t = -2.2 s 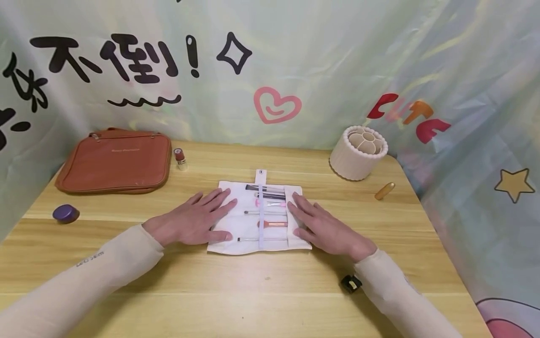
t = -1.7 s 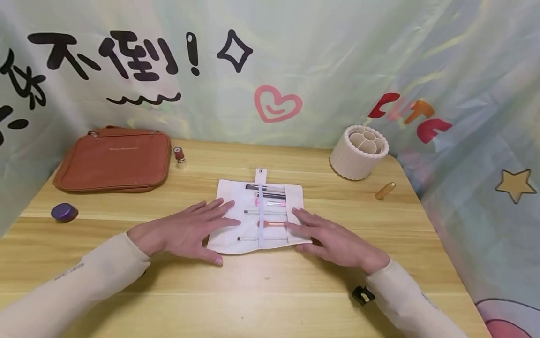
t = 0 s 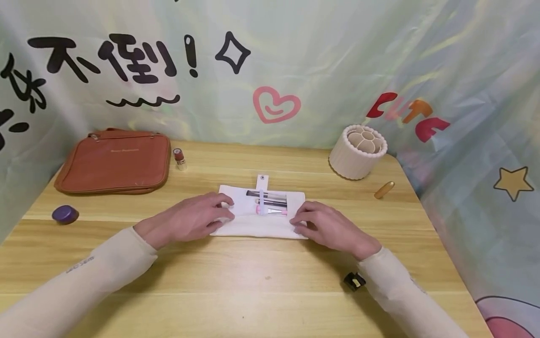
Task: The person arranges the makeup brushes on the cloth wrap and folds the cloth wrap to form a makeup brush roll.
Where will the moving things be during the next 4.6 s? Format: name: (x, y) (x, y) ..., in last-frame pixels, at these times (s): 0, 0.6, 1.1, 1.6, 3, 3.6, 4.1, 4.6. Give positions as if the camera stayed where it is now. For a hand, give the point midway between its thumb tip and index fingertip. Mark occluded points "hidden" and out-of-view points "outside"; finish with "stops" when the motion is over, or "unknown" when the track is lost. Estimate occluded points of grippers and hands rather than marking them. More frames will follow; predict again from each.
left hand: (230, 221) (228, 223) (227, 228) (226, 220) (251, 207) (264, 203) (263, 206) (263, 210)
right hand: (298, 231) (300, 228) (301, 225) (300, 213) (275, 203) (272, 201) (272, 210) (272, 213)

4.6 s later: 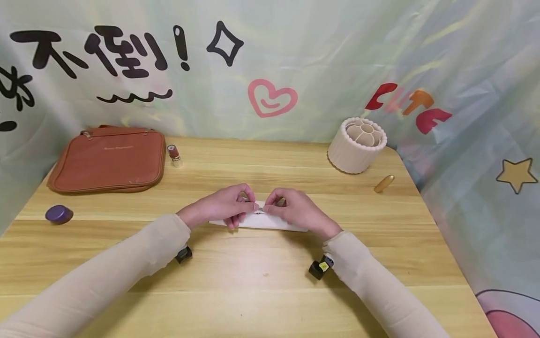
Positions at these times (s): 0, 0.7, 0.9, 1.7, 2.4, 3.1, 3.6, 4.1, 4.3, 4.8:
left hand: (260, 207) (258, 217) (257, 218) (257, 215) (253, 217) (237, 215) (227, 217) (260, 224) (259, 220) (233, 218)
right hand: (269, 210) (269, 213) (268, 214) (268, 208) (268, 218) (289, 219) (299, 218) (269, 225) (269, 222) (297, 221)

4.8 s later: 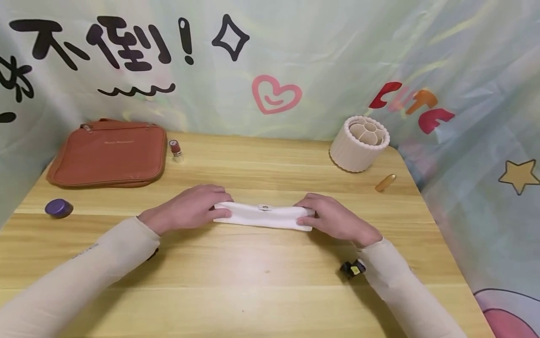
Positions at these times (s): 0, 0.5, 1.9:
left hand: (235, 214) (233, 205) (225, 206)
right hand: (300, 219) (304, 207) (305, 202)

